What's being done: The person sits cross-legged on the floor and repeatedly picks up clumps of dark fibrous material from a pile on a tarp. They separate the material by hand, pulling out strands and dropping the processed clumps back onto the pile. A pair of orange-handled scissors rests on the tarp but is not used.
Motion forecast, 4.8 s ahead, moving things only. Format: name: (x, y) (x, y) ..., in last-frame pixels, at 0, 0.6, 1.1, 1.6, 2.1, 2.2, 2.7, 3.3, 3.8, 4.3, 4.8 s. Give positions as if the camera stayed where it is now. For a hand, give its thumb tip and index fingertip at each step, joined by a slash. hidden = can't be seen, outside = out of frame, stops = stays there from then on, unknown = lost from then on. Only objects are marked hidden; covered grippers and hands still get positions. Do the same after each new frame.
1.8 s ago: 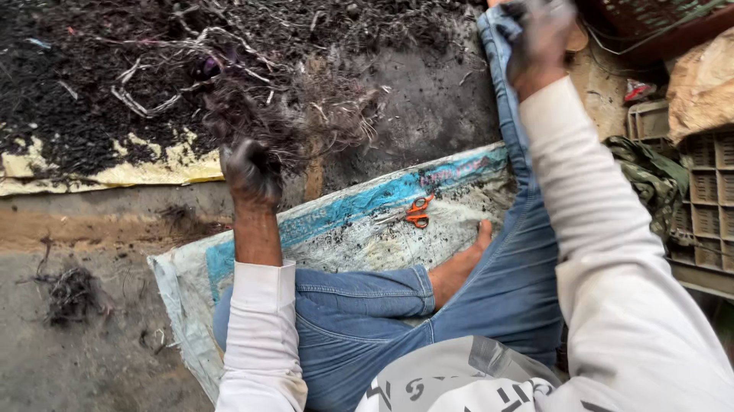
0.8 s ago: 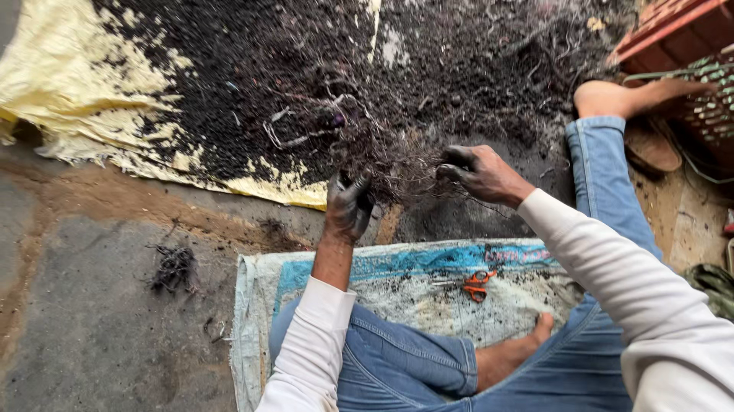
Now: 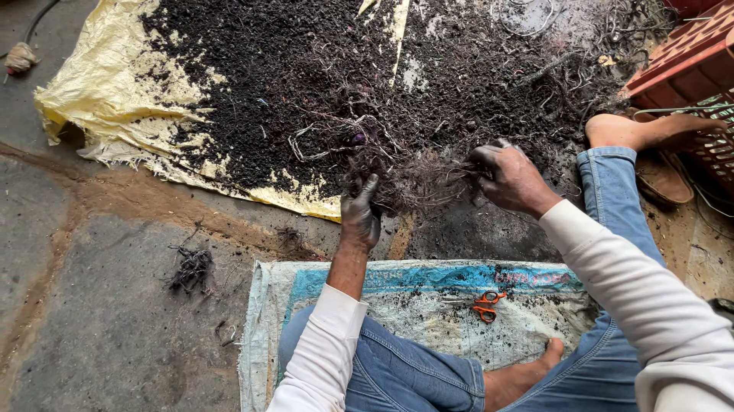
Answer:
left hand: (374, 176)/(376, 174) (391, 188)/(372, 171) (388, 189)/(370, 174) (391, 191)/(375, 171) (393, 188)/(365, 173) (393, 188)/(359, 176) (392, 186)/(361, 191) (402, 192)/(357, 188) (421, 203)/(397, 186) (408, 198)/(383, 184) (408, 202)/(391, 185)
right hand: (468, 173)/(470, 165) (461, 228)/(460, 197) (464, 205)/(435, 205) (500, 170)/(486, 153) (523, 171)/(484, 159) (522, 169)/(484, 157) (449, 222)/(452, 217) (446, 185)/(446, 182) (442, 196)/(439, 188) (455, 214)/(461, 217) (451, 186)/(453, 177)

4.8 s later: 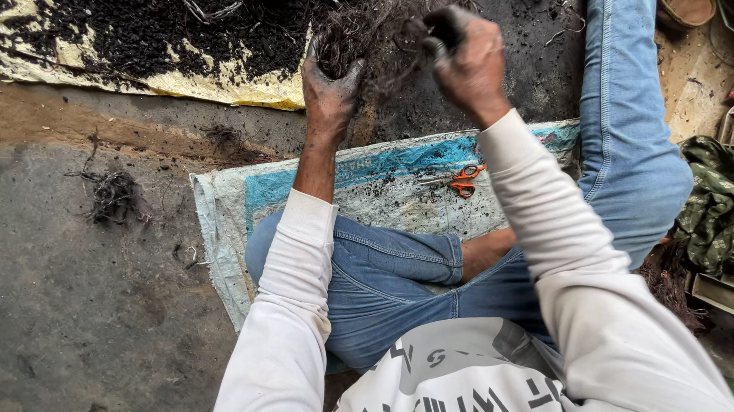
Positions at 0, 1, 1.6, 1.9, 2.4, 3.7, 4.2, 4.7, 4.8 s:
tangled clump of dark fibers: (367, 40) (350, 37) (397, 53) (387, 44) (371, 53) (348, 43) (334, 46) (268, 30) (256, 32)
left hand: (366, 71)/(338, 46) (325, 57)/(284, 12) (389, 87)/(360, 49) (365, 70)/(346, 51) (318, 57)/(284, 35) (316, 77)/(327, 56) (325, 65)/(304, 35) (288, 40)/(256, 23) (281, 37)/(249, 15)

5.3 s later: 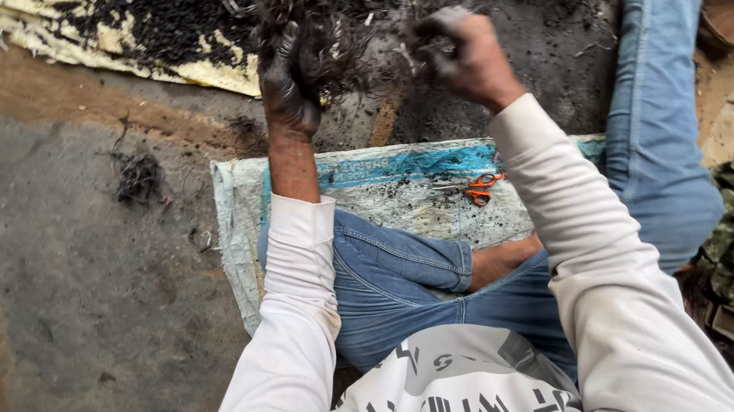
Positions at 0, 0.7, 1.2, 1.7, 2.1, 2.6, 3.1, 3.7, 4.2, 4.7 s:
tangled clump of dark fibers: (321, 40) (348, 45) (339, 50) (340, 54) (343, 56) (354, 55) (363, 57) (371, 52) stops
left hand: (296, 41)/(294, 24) (366, 61)/(318, 16) (357, 66)/(300, 31) (345, 63)/(318, 35) (349, 58)/(308, 33) (353, 61)/(303, 31) (360, 61)/(311, 25) stops
right hand: (421, 49)/(414, 24) (420, 42)/(420, 38) (392, 67)/(391, 51) (412, 34)/(406, 42) (411, 53)/(414, 37) (419, 39)/(418, 23) (452, 36)/(444, 37) (464, 24)/(457, 25) (452, 34)/(444, 29) (447, 51)/(441, 31)

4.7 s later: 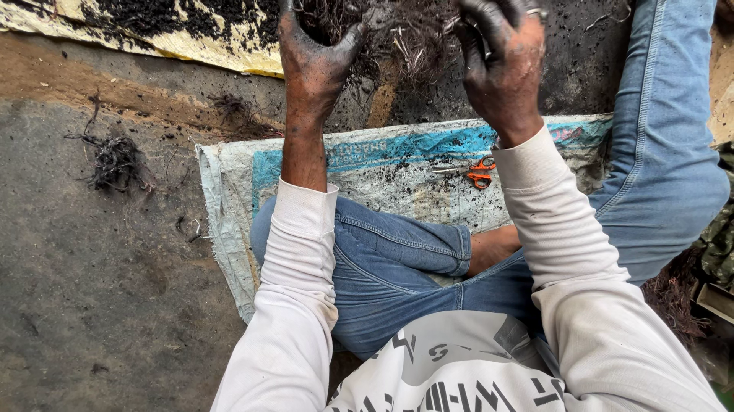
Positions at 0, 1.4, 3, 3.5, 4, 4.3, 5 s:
tangled clump of dark fibers: (373, 29) (388, 34) (353, 42) (382, 44) (390, 38) (390, 34) (408, 41)
left hand: (363, 34)/outside (375, 41)/(323, 14) (332, 13)/(342, 5) (345, 12)/(366, 2) (363, 32)/(340, 10) (397, 62)/(370, 8) (388, 56)/(377, 15)

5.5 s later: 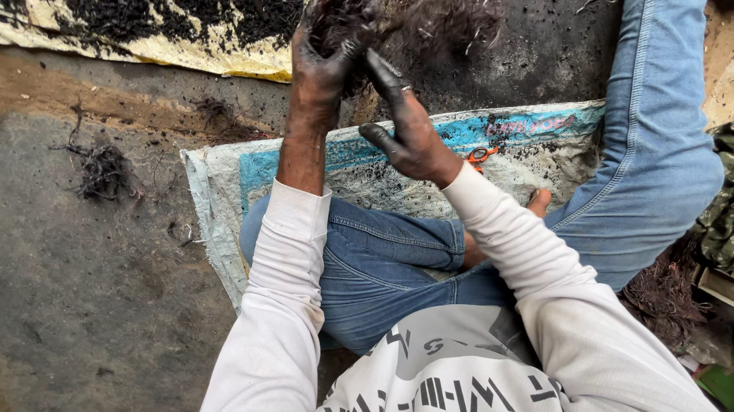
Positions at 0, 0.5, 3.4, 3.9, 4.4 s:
tangled clump of dark fibers: (361, 23) (365, 26) (352, 38) (309, 34) (326, 45)
left hand: (365, 53)/(345, 15) (349, 39)/(327, 9) (334, 32)/(288, 14) (332, 33)/(272, 6) (331, 30)/(303, 2)
right hand: (363, 120)/(376, 58) (433, 14)/outside (400, 52)/(406, 29) unknown

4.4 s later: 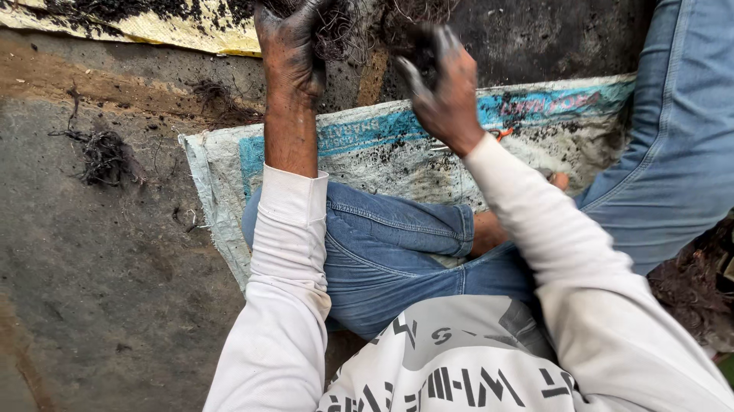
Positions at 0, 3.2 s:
tangled clump of dark fibers: (321, 21) (351, 39)
left hand: (325, 4)/outside (341, 29)/(353, 12)

